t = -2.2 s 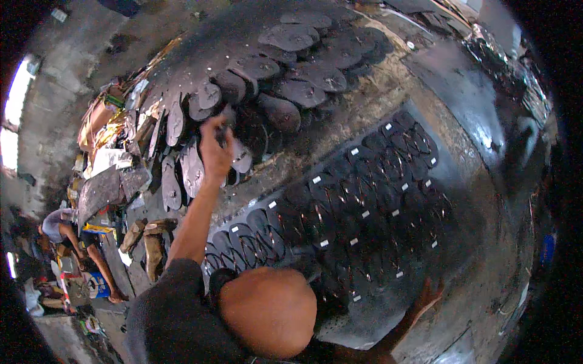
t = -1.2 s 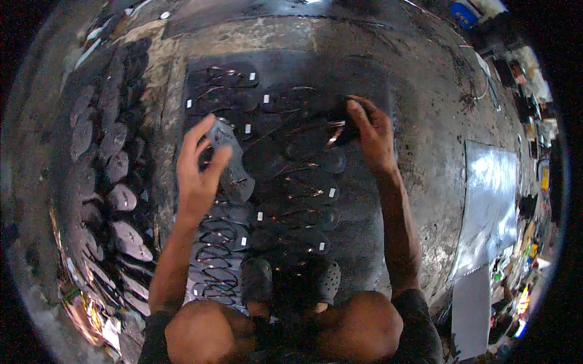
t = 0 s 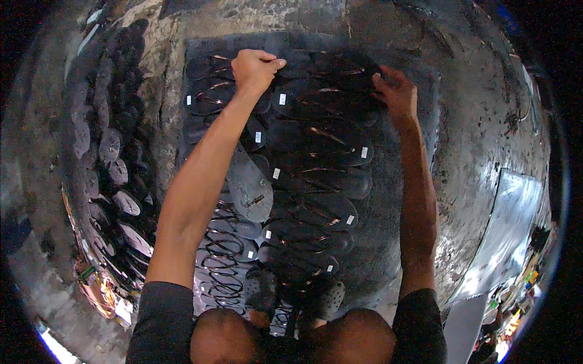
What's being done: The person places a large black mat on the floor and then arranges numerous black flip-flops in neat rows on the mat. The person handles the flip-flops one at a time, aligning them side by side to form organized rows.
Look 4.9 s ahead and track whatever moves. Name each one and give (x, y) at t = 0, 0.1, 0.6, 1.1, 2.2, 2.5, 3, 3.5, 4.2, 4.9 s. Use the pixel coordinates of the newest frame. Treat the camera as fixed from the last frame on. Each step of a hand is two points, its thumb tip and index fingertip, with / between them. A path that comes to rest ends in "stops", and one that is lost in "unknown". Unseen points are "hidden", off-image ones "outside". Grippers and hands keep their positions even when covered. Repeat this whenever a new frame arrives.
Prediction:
black flip-flop: (330, 67) (329, 70) (344, 68) stops
black flip-flop: (248, 187) (248, 187) (248, 187) (248, 187) (248, 187) (248, 187) (248, 187) (248, 187) (264, 199) (337, 209)
black flip-flop: hidden hidden hidden (111, 104) (340, 343) (349, 359) (335, 311) (331, 311) (332, 321) (332, 321)
left hand: (282, 60)/(273, 61) (283, 65)/(273, 65) (208, 68)/(208, 55) (121, 108)/(98, 104) (353, 345)/(359, 336) (353, 363)/(359, 350) (343, 297)/(350, 285) (340, 297)/(348, 290) (265, 238)/(288, 241) (328, 236)/(356, 218)
right hand: (373, 77)/(378, 68) (374, 84)/(383, 72) (347, 158)/(361, 124) (295, 242)/(289, 221) (338, 348)/(350, 339) outside/(348, 359) (323, 324)/(327, 323) (318, 323)/(319, 322) (323, 343)/(326, 347) (308, 340)/(313, 340)

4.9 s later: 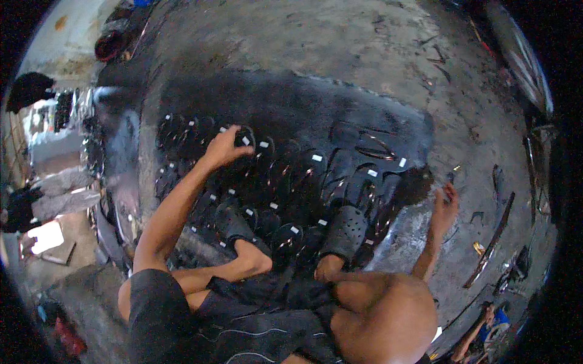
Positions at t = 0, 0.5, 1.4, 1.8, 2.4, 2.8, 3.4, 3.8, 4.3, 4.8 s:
black flip-flop: (242, 141) (376, 73) (383, 122) (390, 129) stops
black flip-flop: hidden hidden hidden hidden hidden hidden (299, 362) outside (287, 226) (287, 226)
black flip-flop: hidden hidden hidden hidden hidden hidden hidden (273, 358) (272, 351) outside
left hand: (247, 150)/(238, 128) (332, 43)/(334, 32) (353, 113)/(356, 89) (365, 135)/(377, 113) (373, 110)/(377, 95) (394, 140)/(408, 147) (338, 62)/(358, 62) (242, 43)/(260, 35) (265, 113)/(282, 106) (250, 63)/(265, 51)
right hand: (437, 191)/(445, 184) (435, 131)/(433, 112) (410, 138)/(417, 133) (401, 142)/(417, 134) (363, 289)/(376, 295) (257, 280)/(260, 275) (303, 353)/(309, 362) outside (260, 345)/(264, 357) outside

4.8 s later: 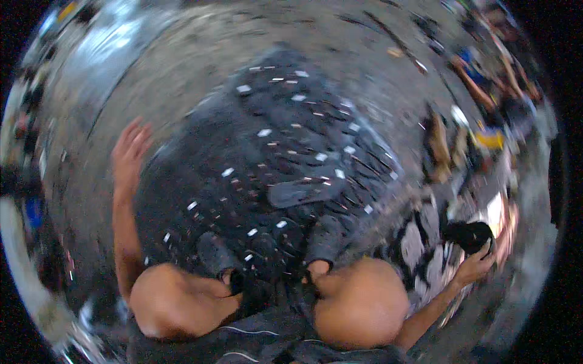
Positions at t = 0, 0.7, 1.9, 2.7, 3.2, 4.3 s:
black flip-flop: (305, 191) (305, 191) (305, 191) (310, 186) (299, 189) (177, 105)
black flip-flop: (466, 237) (210, 143) stops
left hand: (140, 134)/(140, 121) (192, 170)/(183, 170) (192, 175)/(174, 170) (156, 188)/(153, 179) (135, 201)/(134, 195) (158, 130)/(143, 121)
right hand: (486, 236)/(488, 234) (244, 117)/(246, 112) (237, 127)/(251, 118) (291, 212)/(281, 187) (297, 205)/(292, 195) (213, 77)/(217, 72)

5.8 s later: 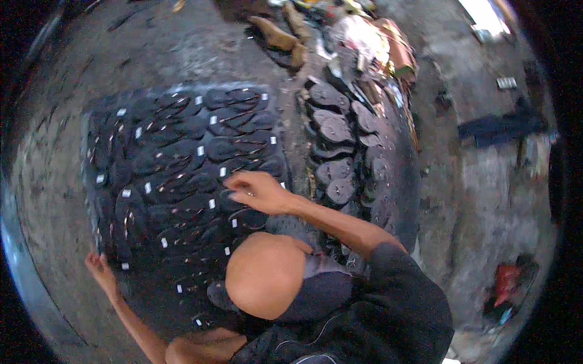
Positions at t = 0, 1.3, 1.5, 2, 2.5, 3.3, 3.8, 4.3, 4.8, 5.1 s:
black flip-flop: hidden (147, 340) (154, 331) (161, 300) (162, 304) (158, 310) stops
black flip-flop: hidden hidden hidden hidden hidden hidden (387, 250) (395, 248) (410, 260) (410, 260)
black flip-flop: hidden hidden hidden hidden hidden hidden hidden hidden (387, 259) (371, 238)
left hand: (100, 256)/(91, 251) (168, 352)/(142, 336) (168, 349)/(156, 339) (174, 317)/(171, 320) (174, 322)/(171, 322) (176, 305)/(155, 305) (138, 332)/(124, 327) (116, 320)/(107, 313) (114, 306)/(104, 298) (105, 311)/(93, 303)
right hand: (233, 197)/(228, 184) (109, 280)/(102, 263) (127, 283)/(121, 274) (151, 260)/(147, 248) (152, 264)/(148, 256) (166, 287)/(143, 291) (384, 178)/(387, 169) (392, 231)/(398, 227) (379, 272)/(377, 276) (373, 257)/(370, 262)

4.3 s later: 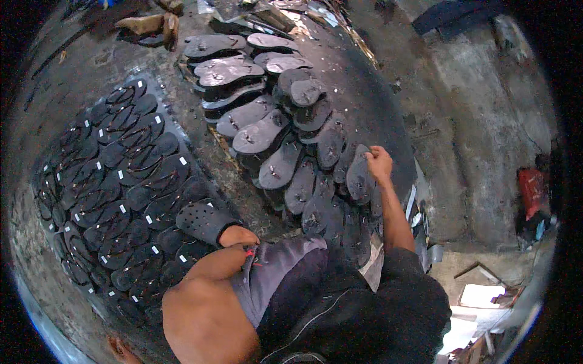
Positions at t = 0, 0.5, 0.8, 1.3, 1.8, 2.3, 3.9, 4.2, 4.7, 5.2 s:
black flip-flop: (360, 175) (369, 187) (369, 187) hidden hidden hidden hidden hidden hidden hidden
black flip-flop: hidden (383, 189) (354, 170) (409, 133) (97, 258) (88, 350) (124, 311) (121, 316) (118, 325) (118, 325)
black flip-flop: hidden hidden hidden hidden hidden hidden hidden hidden (187, 84) (221, 75)
left hand: (114, 339)/(106, 335) (107, 326)/(98, 322) (101, 333)/(92, 329) (116, 358)/(107, 356) (118, 306)/(88, 299) outside (154, 330)/(149, 332) (137, 320)/(123, 331) (130, 341)/(122, 336) (124, 336)/(124, 335)
right hand: (364, 154)/(372, 146) (377, 206)/(377, 212) (363, 192)/(362, 198) (411, 144)/(413, 145) (104, 233)/(104, 219) (98, 325)/(77, 313) (100, 287)/(92, 285) (110, 306)/(102, 306) (151, 211)/(144, 203) (229, 76)/(232, 65)

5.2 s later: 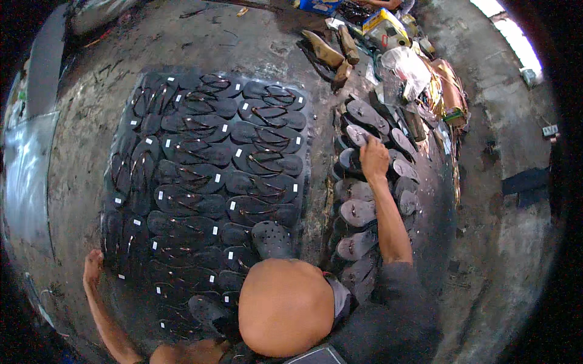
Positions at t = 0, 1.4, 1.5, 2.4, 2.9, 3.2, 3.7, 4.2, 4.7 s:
black flip-flop: (363, 138) (149, 308) (150, 308) hidden hidden hidden (144, 311) hidden hidden
black flip-flop: hidden hidden hidden hidden (358, 138) (353, 137) (361, 134) (348, 113) (87, 311)
left hand: (99, 255)/(99, 254) (157, 327)/(156, 330) (158, 327)/(157, 330) (153, 323)/(141, 319) (150, 322)/(147, 322) (142, 318)/(138, 318) (133, 323)/(129, 322) (138, 351)/(133, 348) (89, 350)/(75, 329)
right hand: (362, 141)/(368, 134) (143, 284)/(139, 273) (144, 284)/(140, 274) (148, 303)/(127, 302) (327, 133)/(326, 126) (365, 137)/(361, 124) (364, 148)/(370, 126) (349, 136)/(355, 109) (87, 280)/(95, 264)

